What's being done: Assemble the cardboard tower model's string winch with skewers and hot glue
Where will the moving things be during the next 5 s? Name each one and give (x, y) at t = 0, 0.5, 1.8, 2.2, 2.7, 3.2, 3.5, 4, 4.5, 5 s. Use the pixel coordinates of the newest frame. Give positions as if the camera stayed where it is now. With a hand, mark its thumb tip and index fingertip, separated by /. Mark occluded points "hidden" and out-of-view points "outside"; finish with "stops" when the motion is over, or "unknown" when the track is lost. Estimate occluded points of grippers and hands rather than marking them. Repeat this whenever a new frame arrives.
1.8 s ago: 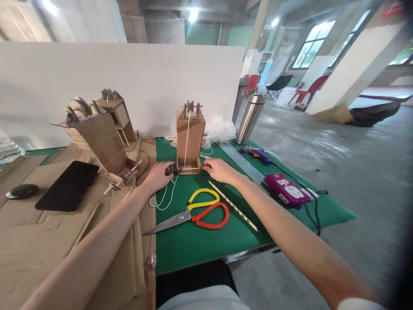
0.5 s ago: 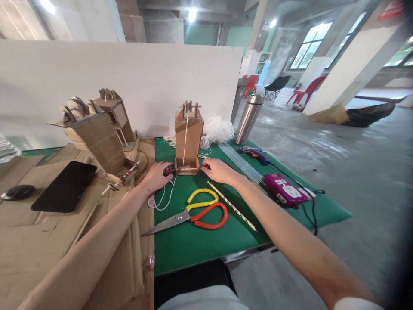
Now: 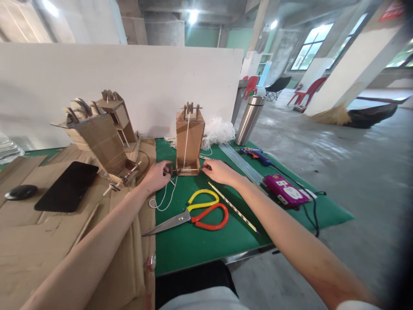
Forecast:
left hand: (168, 174)/(172, 164) (170, 172)/(174, 165) (171, 175)/(173, 166) (171, 175)/(173, 165) (171, 176)/(173, 165) (171, 177)/(173, 166) (170, 177)/(173, 166) (171, 177)/(173, 166) (171, 177)/(171, 165) (177, 172)/(186, 168)
right hand: (204, 169)/(203, 172) (204, 170)/(204, 172) (204, 170)/(204, 172) (204, 170)/(204, 172) (203, 171)/(203, 169) (194, 168)/(192, 166) (194, 170)/(195, 175) (198, 259)/(190, 269) (198, 154)/(198, 161) (179, 168)/(180, 174)

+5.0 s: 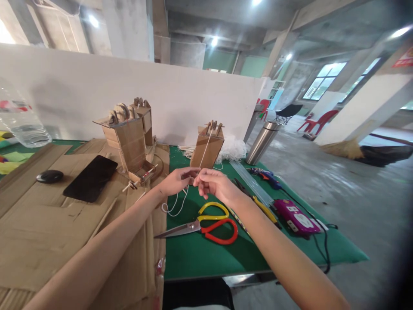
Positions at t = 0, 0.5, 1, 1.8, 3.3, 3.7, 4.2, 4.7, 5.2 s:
left hand: (194, 180)/(202, 177) (182, 181)/(183, 185) (176, 180)/(178, 178) (183, 182)/(184, 179) stops
right hand: (200, 177)/(200, 182) (209, 173)/(209, 178) (216, 181)/(213, 179) (214, 183)/(214, 184) stops

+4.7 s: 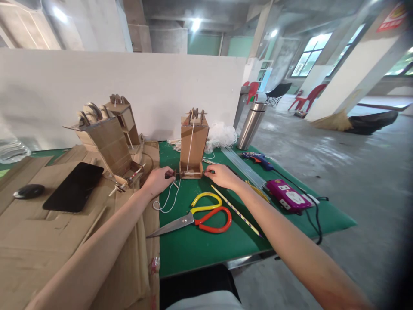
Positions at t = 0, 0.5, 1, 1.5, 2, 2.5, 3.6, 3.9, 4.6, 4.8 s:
wooden skewer winch axle: (191, 173) (191, 174) (191, 173) (191, 174) (191, 174) (191, 174) (181, 176) stops
left hand: (174, 178)/(175, 176) (174, 178)/(175, 176) (176, 178)/(175, 177) (176, 178)/(175, 177) (176, 178)/(175, 177) (176, 178)/(175, 178) (171, 170)/(171, 167) (193, 184)/(196, 169) (181, 188)/(165, 196) (182, 188)/(165, 197)
right hand: (205, 173)/(205, 177) (205, 174)/(206, 176) (206, 174)/(206, 176) (206, 174)/(207, 176) (205, 174)/(207, 176) (205, 174)/(206, 177) (202, 128)/(205, 138) (178, 158)/(182, 170) (189, 137)/(191, 142) (186, 140)/(189, 148)

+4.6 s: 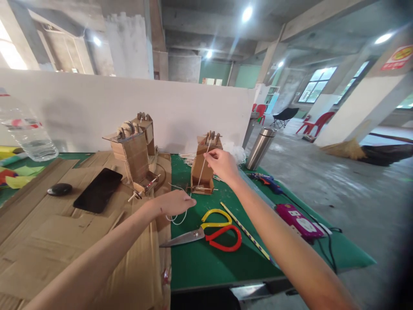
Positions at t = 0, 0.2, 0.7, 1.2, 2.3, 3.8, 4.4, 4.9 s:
right hand: (206, 154)/(206, 158) (203, 156)/(204, 163) (205, 161)/(207, 168) (204, 163)/(207, 170) (201, 174)/(203, 179) (201, 179)/(202, 183) (204, 167)/(204, 173) (208, 162)/(208, 166)

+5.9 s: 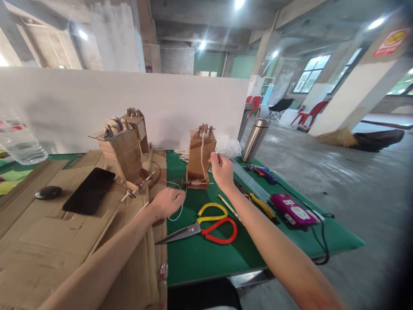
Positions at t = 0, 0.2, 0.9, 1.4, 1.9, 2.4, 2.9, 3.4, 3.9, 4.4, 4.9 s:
left hand: (181, 194)/(177, 204) (167, 175)/(167, 184) (167, 191)/(165, 191) (177, 185)/(180, 184) (181, 187)/(180, 186) (181, 185)/(181, 185) (180, 186)/(181, 185) (174, 176)/(174, 183) (168, 165)/(166, 172) (186, 169)/(184, 172) (208, 186)/(205, 182)
right hand: (213, 154)/(211, 165) (216, 152)/(220, 165) (207, 176)/(212, 183) (216, 179)/(216, 182) (213, 184)/(213, 184) (213, 184)/(212, 185) (213, 184)/(213, 185) (215, 175)/(217, 177) (216, 173)/(218, 176) (218, 181)/(209, 175) (218, 190)/(202, 180)

